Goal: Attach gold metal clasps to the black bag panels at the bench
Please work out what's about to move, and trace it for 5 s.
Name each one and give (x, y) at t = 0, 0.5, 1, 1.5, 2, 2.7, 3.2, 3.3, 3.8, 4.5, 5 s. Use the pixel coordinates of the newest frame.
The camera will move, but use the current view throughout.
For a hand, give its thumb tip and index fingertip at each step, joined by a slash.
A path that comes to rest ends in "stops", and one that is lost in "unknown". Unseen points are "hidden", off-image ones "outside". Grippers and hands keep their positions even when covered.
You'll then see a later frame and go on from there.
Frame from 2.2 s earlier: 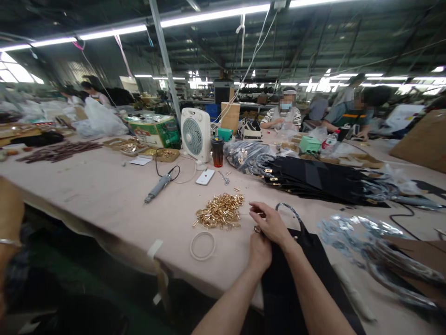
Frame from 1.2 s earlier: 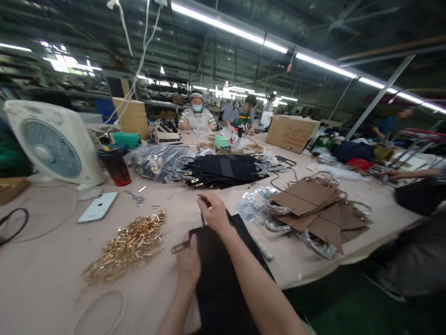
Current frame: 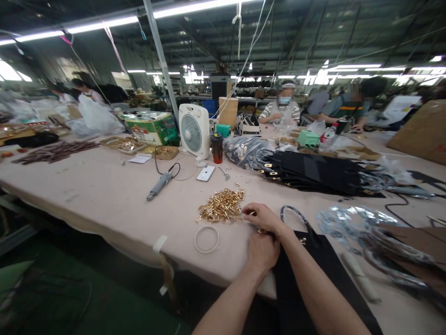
black bag panel with handle and striped beige back: (314, 284) (312, 289) (311, 293) (314, 290) (313, 296) (316, 294) (320, 300) (320, 301) (319, 300) stops
small gold clasp: hidden (238, 219) (292, 214) (284, 232) (282, 231) (283, 233) (294, 238) (293, 239) (290, 239) (287, 238) (285, 239)
right hand: (246, 217)/(242, 214) (241, 223)/(239, 222) (290, 217)/(287, 211) (289, 237)/(286, 228) (289, 238)/(280, 230) (286, 230)/(283, 234) (300, 242)/(292, 237) (298, 243)/(291, 237) (292, 244)/(288, 238) (288, 241)/(285, 238) (287, 242)/(285, 240)

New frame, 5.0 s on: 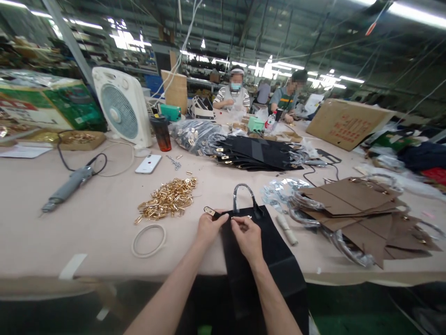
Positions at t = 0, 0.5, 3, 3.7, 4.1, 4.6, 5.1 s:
black bag panel with handle and striped beige back: (258, 261) (257, 261) hidden (256, 269) stops
small gold clasp: hidden hidden (193, 192) (271, 218) (272, 218) (266, 212) (268, 214)
right hand: (234, 221)/(233, 220) (231, 223)/(230, 221) (195, 195)/(194, 195) (274, 221)/(273, 216) (275, 220)/(272, 217) (268, 215)/(265, 212) (271, 218)/(268, 214)

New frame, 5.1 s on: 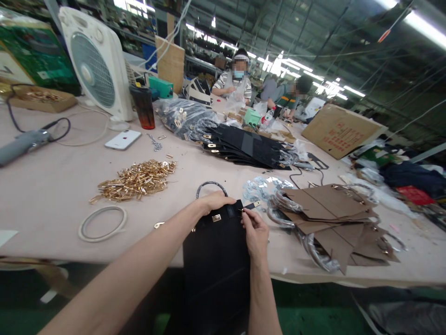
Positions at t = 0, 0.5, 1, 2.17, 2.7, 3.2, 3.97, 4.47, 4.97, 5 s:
black bag panel with handle and striped beige back: (217, 265) (216, 263) (214, 266) (213, 267) (221, 269) outside (200, 288) (206, 275) (203, 256) (203, 256)
small gold clasp: (242, 210) (240, 210) (237, 209) (234, 209) (237, 219) hidden hidden hidden hidden hidden
left hand: (238, 202)/(230, 208) (236, 203)/(232, 208) (235, 207)/(231, 209) (230, 206)/(225, 210) (239, 205)/(228, 212) (256, 198)/(264, 210) (181, 218)/(170, 225) (185, 214)/(189, 205) (211, 228)/(210, 208) (211, 228)/(210, 208)
right hand: (244, 214)/(244, 210) (243, 216)/(240, 211) (240, 215)/(237, 208) (237, 216)/(236, 208) (249, 294)/(256, 266) unknown

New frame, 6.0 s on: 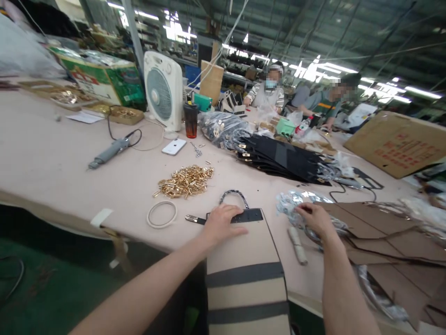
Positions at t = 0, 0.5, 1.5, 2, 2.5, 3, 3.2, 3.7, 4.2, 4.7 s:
black bag panel with handle and striped beige back: (244, 272) (239, 274) (236, 273) (234, 272) (235, 271) (239, 266) (238, 264) (237, 265) (239, 272) (241, 271)
small silver backing plate: (298, 208) (244, 216) (227, 219) (227, 218) (229, 218) (233, 218) (232, 218) (231, 218) (232, 220) hidden
left hand: (247, 232)/(243, 213) (238, 233)/(235, 213) (239, 232)/(232, 219) (238, 231)/(234, 215) (237, 230)/(231, 216) (239, 226)/(235, 211) (238, 226)/(234, 211) (237, 227)/(235, 211) (238, 230)/(235, 212) (257, 229)/(251, 216)
right hand: (294, 208)/(296, 211) (248, 215)/(248, 214) (232, 219)/(230, 222) (233, 220)/(229, 222) (234, 219)/(231, 217) (286, 208)/(283, 205) (282, 217)/(279, 211) (282, 220)/(277, 215) (284, 222)/(281, 219) (285, 221)/(283, 220)

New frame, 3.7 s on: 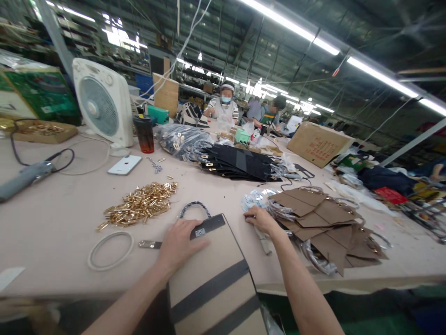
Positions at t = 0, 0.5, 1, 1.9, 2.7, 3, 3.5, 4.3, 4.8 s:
black bag panel with handle and striped beige back: (210, 279) (213, 286) (216, 283) (211, 282) (210, 286) (213, 285) (213, 287) (214, 291) (214, 291)
small silver backing plate: hidden hidden (250, 217) (226, 221) (224, 220) (233, 218) (227, 221) (221, 226) (221, 226)
left hand: (208, 239)/(203, 223) (208, 242)/(204, 223) (227, 235)/(220, 224) (222, 233)/(220, 223) (224, 232)/(219, 225) (225, 233)/(221, 226) (226, 231)/(220, 228) (229, 235)/(219, 226) (228, 236)/(219, 226)
right hand: (249, 220)/(244, 217) (251, 222)/(248, 220) (252, 220)/(250, 220) (225, 220)/(227, 225) (227, 220)/(227, 221) (234, 218)/(234, 218) (229, 222)/(228, 221) (223, 227)/(221, 226) (222, 227)/(221, 224)

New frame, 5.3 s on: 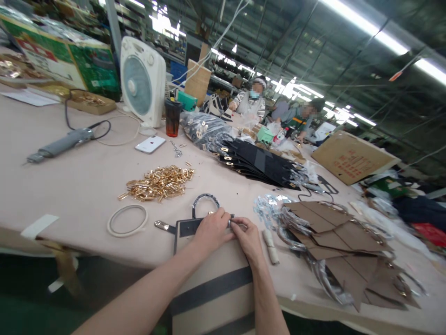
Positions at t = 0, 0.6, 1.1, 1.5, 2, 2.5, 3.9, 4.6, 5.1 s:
black bag panel with handle and striped beige back: (213, 283) (213, 275) (215, 284) (209, 289) (206, 290) (206, 290) (215, 284) (210, 284) (208, 282)
small silver backing plate: hidden (256, 207) (242, 209) (225, 212) (189, 227) (184, 231) (188, 230) stops
gray cylindrical hand tool: (270, 247) (270, 247) (270, 247) (270, 247) (270, 247) (270, 247) (267, 240) (251, 223) (247, 225)
left hand: (234, 233)/(228, 222) (231, 233)/(230, 223) (218, 246)/(222, 230) (188, 241)/(189, 226) (188, 237)/(189, 233) (191, 243)/(187, 226) (221, 247)/(233, 230) (231, 241)/(234, 228) (231, 241)/(235, 226)
right hand: (231, 224)/(231, 221) (256, 208)/(256, 209) unknown

